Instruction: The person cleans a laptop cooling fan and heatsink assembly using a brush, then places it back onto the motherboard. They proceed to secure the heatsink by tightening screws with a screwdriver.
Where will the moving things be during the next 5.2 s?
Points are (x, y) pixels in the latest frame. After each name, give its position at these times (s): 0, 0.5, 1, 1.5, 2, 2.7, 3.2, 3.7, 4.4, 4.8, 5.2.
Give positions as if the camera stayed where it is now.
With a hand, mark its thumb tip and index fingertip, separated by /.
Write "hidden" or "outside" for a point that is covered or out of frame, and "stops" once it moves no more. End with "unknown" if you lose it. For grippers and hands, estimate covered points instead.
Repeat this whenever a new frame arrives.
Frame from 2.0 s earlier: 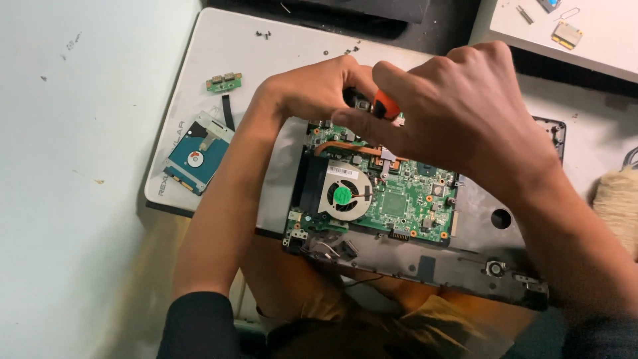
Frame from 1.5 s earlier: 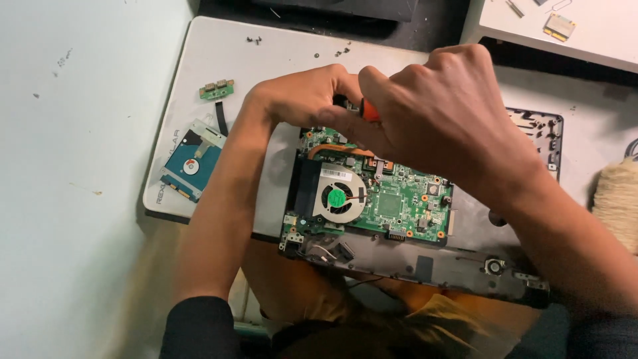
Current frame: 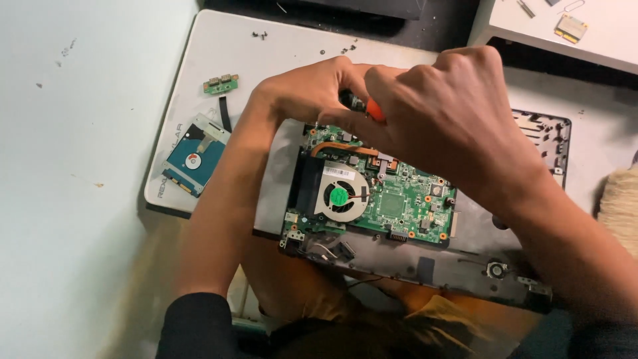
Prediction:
orange and black screwdriver: (373, 109) (383, 108) (396, 99) (374, 110) (381, 104) (381, 106) (402, 114) (398, 131) (397, 139) (403, 159) (399, 148)
left hand: (376, 134)/(384, 130) (373, 137)/(388, 126) (375, 143)/(397, 120) (366, 144)/(379, 136) (370, 145)/(376, 132) (360, 136)/(383, 122) (370, 118)/(391, 100) (376, 143)/(408, 117) (374, 144)/(389, 132) (377, 145)/(389, 132) (371, 171)/(393, 154)
right hand: (330, 118)/(387, 106) (350, 115)/(406, 97) (364, 118)/(407, 94) (343, 129)/(391, 108) (372, 111)/(384, 100) (364, 116)/(400, 100) (385, 133)/(406, 102) (379, 158)/(404, 133) (379, 157)/(399, 145) (395, 174)/(394, 171) (367, 164)/(378, 113)

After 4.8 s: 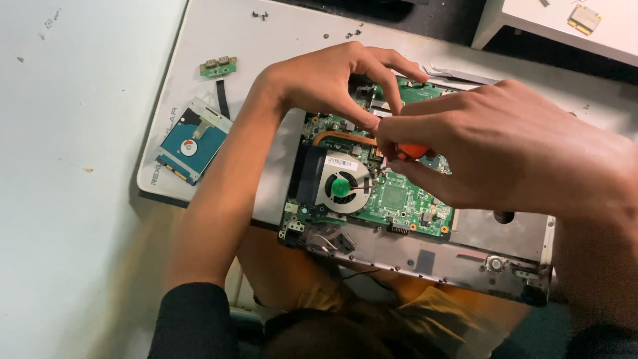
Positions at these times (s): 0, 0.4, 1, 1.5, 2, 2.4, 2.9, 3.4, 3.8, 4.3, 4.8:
orange and black screwdriver: (412, 151) (409, 139) (400, 138) (409, 146) (401, 131) (400, 158) (405, 150) (411, 153) (415, 155) (407, 151) (400, 160)
left hand: (383, 135)/(397, 122) (377, 163)/(400, 145) (384, 159)/(396, 153) (388, 166)/(412, 160) (387, 170)/(398, 151) (376, 160)/(365, 154) (385, 165)/(386, 162) (386, 162)/(391, 162) (390, 159)/(394, 163) (388, 158)/(392, 163) (384, 167)/(427, 150)
right hand: (402, 166)/(401, 163) (376, 155)/(387, 103) (385, 161)/(389, 117) (370, 157)/(381, 116) (372, 148)/(391, 114) (387, 151)/(393, 140) (370, 151)/(390, 122) (390, 150)/(388, 113) (388, 155)/(393, 120) (381, 154)/(395, 124) (400, 168)/(411, 154)

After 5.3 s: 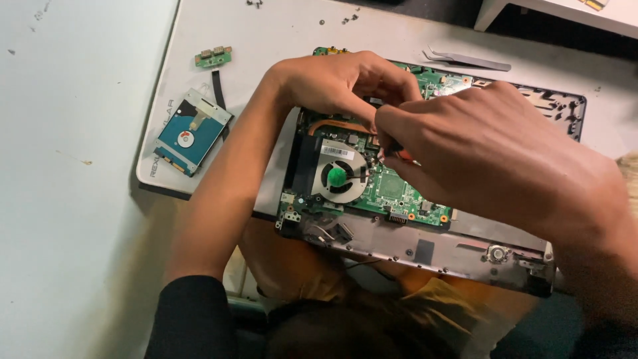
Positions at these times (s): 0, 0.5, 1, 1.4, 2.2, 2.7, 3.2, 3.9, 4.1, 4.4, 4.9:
orange and black screwdriver: (405, 156) (390, 152) (447, 93) (446, 93) (440, 110) (437, 93) (438, 94) (412, 80) (417, 80) (408, 90) (409, 89)
left hand: (392, 132)/(415, 125) (409, 97)/(420, 92) (403, 129)/(409, 116) (404, 128)/(410, 122) (416, 129)/(423, 113) (380, 80)/(406, 94) (377, 86)/(379, 113) (368, 89)/(366, 113) (371, 86)/(369, 115) (377, 85)/(367, 112) (377, 83)/(370, 115)
right hand: (397, 161)/(419, 146) (388, 148)/(411, 148) (421, 108)/(442, 98) (424, 108)/(440, 99) (434, 118)/(468, 109) (419, 103)/(461, 102) (428, 105)/(465, 108) (383, 99)/(412, 89) (386, 99)/(410, 87) (379, 102)/(412, 93) (378, 99)/(410, 90)

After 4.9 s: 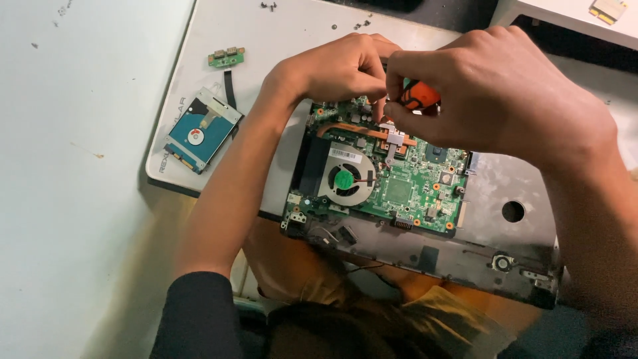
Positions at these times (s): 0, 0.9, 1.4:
orange and black screwdriver: (420, 96) (394, 94) (394, 89)
left hand: (388, 89)/(379, 120) (382, 98)/(353, 98) (381, 94)/(391, 71)
right hand: (389, 105)/(421, 97) (380, 108)/(410, 79) (380, 103)/(396, 80)

